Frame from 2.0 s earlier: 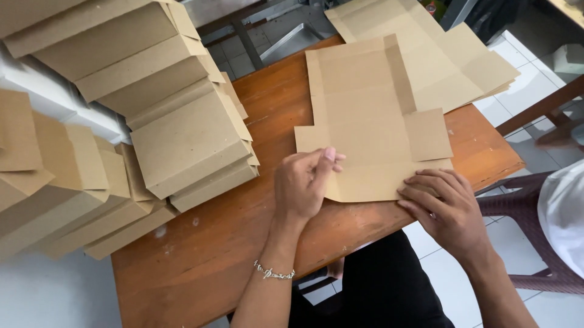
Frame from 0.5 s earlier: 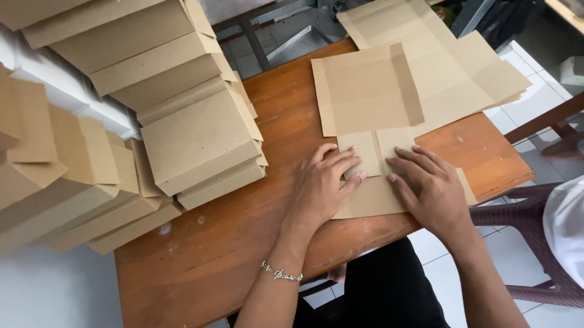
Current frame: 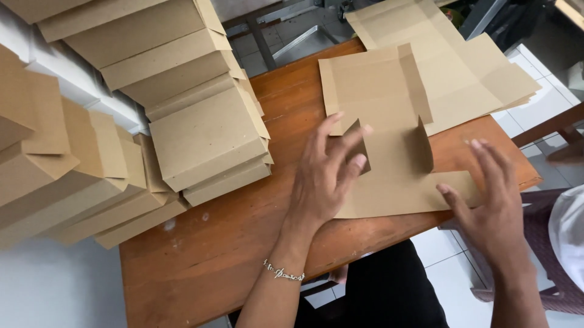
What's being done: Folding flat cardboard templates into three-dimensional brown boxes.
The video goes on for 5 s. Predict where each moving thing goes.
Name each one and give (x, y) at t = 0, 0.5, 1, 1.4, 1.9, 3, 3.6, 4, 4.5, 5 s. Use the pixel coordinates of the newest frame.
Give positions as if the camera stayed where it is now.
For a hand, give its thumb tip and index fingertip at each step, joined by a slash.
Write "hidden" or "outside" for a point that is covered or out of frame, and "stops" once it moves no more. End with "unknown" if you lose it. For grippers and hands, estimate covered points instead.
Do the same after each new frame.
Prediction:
brown cardboard box template: (385, 137) (381, 138) (380, 137) (382, 144) (383, 172) (352, 124) (349, 122) (347, 123) (350, 127) (353, 125)
left hand: (361, 158)/(366, 135) (350, 155)/(347, 156) (341, 167)/(341, 156) (341, 164)/(341, 146) (355, 163)/(359, 157) (294, 138)/(307, 132) (326, 152)/(301, 112) (342, 161)/(343, 134) (346, 175)/(351, 154) (339, 169)/(337, 152)
right hand: (440, 188)/(464, 149) (450, 169)/(456, 151) (421, 195)/(430, 172) (380, 253)/(386, 198) (433, 229)/(408, 224) (380, 157)/(403, 118) (362, 167)/(356, 150) (358, 171)/(354, 150) (366, 173)/(368, 166) (403, 154)/(400, 143)

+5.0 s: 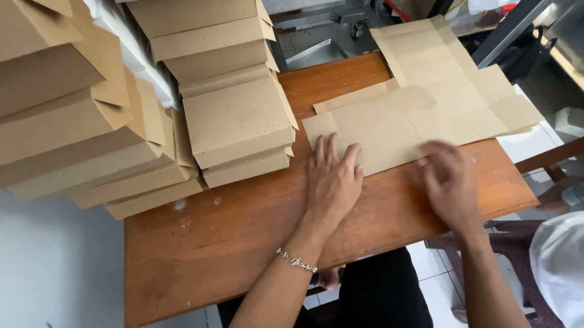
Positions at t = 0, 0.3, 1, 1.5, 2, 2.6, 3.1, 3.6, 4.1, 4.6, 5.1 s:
brown cardboard box template: (379, 128) (385, 126) (398, 132) (397, 138) (397, 140) (393, 146) (403, 157) (397, 190) (406, 182) (396, 163) (387, 171)
left hand: (358, 169)/(358, 152) (356, 163)/(339, 137) (357, 145)/(334, 117) (347, 155)/(364, 144) (358, 154)/(356, 161) (349, 155)/(347, 150) (342, 163)/(342, 116) (325, 175)/(362, 166) (340, 154)/(351, 132) (344, 154)/(341, 149) (346, 156)/(343, 154)
right hand: (420, 162)/(418, 151) (439, 144)/(456, 125) (455, 155)/(468, 145) (460, 165)/(450, 158) (485, 145)/(476, 129) (434, 127)/(434, 125) (442, 150)/(436, 152) (434, 173)/(417, 167) (435, 157)/(436, 137) (425, 144)/(442, 118) (422, 148)/(433, 135)

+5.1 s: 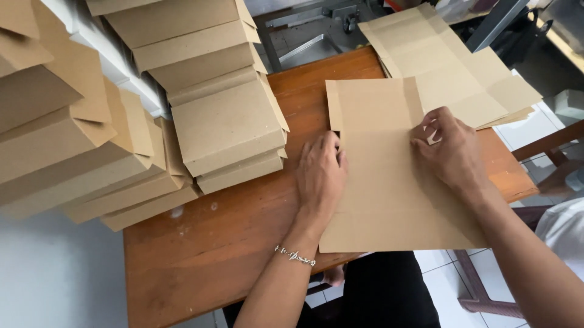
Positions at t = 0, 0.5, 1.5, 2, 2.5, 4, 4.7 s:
brown cardboard box template: (381, 167) (384, 168) (391, 181) (394, 178) (395, 194) (389, 185) (390, 186)
left hand: (339, 154)/(336, 153) (360, 161)/(357, 150) (348, 144)/(333, 110) (342, 155)/(333, 113) (339, 149)/(354, 151) (344, 141)/(345, 135) (350, 147)/(348, 134)
right hand: (416, 141)/(427, 127) (398, 151)/(403, 148) (433, 133)/(422, 126) (428, 136)/(430, 131) (434, 146)/(417, 149) (417, 125)/(412, 121) (409, 135)/(411, 124)

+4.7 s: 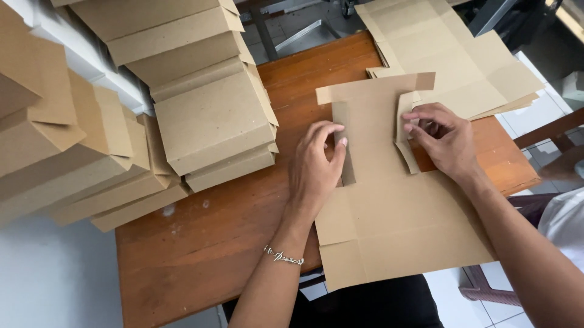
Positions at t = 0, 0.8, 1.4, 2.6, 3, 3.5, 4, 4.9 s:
brown cardboard box template: (385, 182) (387, 183) (390, 192) (390, 189) (388, 166) (371, 156) (377, 130) (380, 142)
left hand: (343, 142)/(341, 129) (326, 139)/(329, 101) (309, 151)/(334, 131) (341, 139)/(319, 105) (339, 149)/(323, 102) (326, 144)/(308, 110) (328, 139)/(321, 108) (329, 142)/(316, 117)
right hand: (406, 128)/(408, 117) (425, 116)/(432, 84) (421, 117)/(419, 117) (414, 89)/(439, 58) (417, 70)/(430, 76) (402, 134)/(421, 100) (412, 113)/(412, 99) (456, 180)/(465, 156)

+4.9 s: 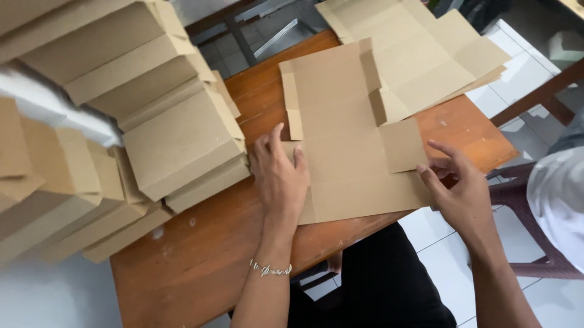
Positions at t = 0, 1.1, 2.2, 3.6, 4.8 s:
brown cardboard box template: (345, 141) (359, 144) (351, 126) (340, 111) (338, 113)
left hand: (297, 148)/(280, 126) (308, 169)/(303, 173) (322, 181)/(311, 156) (307, 142)/(283, 105) (305, 143)/(303, 112)
right hand: (422, 168)/(429, 143) (436, 193)/(455, 166) (416, 160)/(414, 170) (394, 131)/(395, 133) (387, 142)/(379, 121)

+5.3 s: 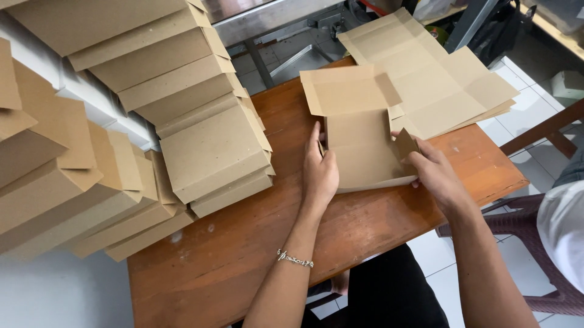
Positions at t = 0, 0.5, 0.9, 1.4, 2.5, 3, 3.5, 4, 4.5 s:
brown cardboard box template: (360, 132) (380, 155) (384, 160) (382, 157) (370, 159) (367, 160) (367, 159) (361, 151) (368, 148)
left hand: (328, 158)/(317, 124) (349, 154)/(338, 136) (354, 148)/(339, 138) (346, 145)/(342, 136) (326, 140)/(324, 123) (329, 146)/(323, 125) (329, 148)/(327, 132) (374, 165)/(364, 137) (377, 168)/(390, 149)
right hand: (403, 159)/(397, 143) (403, 149)/(401, 136) (409, 153)/(417, 124) (412, 160)/(439, 114) (428, 157)/(410, 131) (408, 156)/(410, 132) (404, 158)/(399, 137) (391, 173)/(400, 132) (417, 151)/(410, 133)

